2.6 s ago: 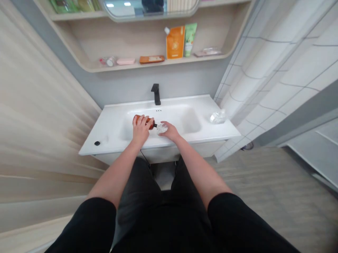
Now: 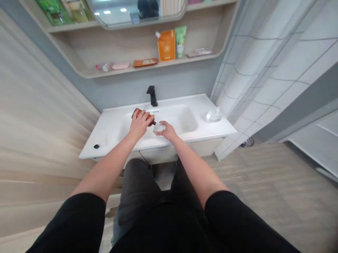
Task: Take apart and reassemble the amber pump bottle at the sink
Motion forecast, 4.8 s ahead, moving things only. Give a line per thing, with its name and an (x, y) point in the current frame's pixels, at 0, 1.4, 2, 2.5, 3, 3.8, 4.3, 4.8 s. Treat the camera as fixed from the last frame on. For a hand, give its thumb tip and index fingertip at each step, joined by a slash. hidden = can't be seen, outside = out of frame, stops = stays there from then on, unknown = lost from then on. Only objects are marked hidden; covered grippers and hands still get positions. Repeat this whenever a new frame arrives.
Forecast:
amber bottle: (144, 117) (149, 112) (150, 110) (152, 110) (147, 113) (100, 122) stops
left hand: (147, 122)/(154, 117) (153, 120)/(161, 117) (155, 120)/(163, 119) (156, 120)/(164, 119) (153, 120)/(161, 116) (107, 122)/(96, 118) (108, 123)/(98, 120) unknown

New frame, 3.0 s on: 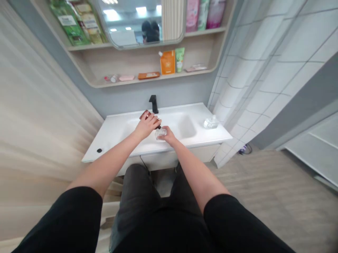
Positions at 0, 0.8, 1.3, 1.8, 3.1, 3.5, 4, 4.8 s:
amber bottle: (149, 119) (104, 127) stops
white pump head with tube: hidden hidden hidden hidden hidden (109, 145) (145, 127) (155, 131)
left hand: (154, 125)/(162, 122) (111, 127)/(100, 123) (112, 128)/(102, 125) unknown

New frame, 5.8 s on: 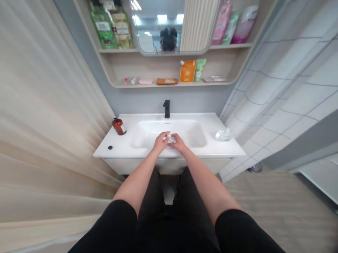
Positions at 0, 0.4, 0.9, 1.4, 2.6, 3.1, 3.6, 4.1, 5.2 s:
small clear bottle: (171, 140) (171, 140) (171, 140) (170, 141) (171, 139) (171, 141) (170, 141) (189, 142) (230, 140)
white pump head with tube: (168, 136) (169, 137) (169, 137) (168, 136) (169, 136) (169, 137) (167, 139) (185, 139) (227, 135)
right hand: (167, 145)/(171, 137) (167, 145)/(171, 137) (167, 144)/(171, 137) (167, 145)/(171, 137) (167, 144)/(171, 136) (167, 145)/(171, 137) (166, 146)/(171, 137) (184, 145)/(190, 138) (223, 140)/(236, 141)

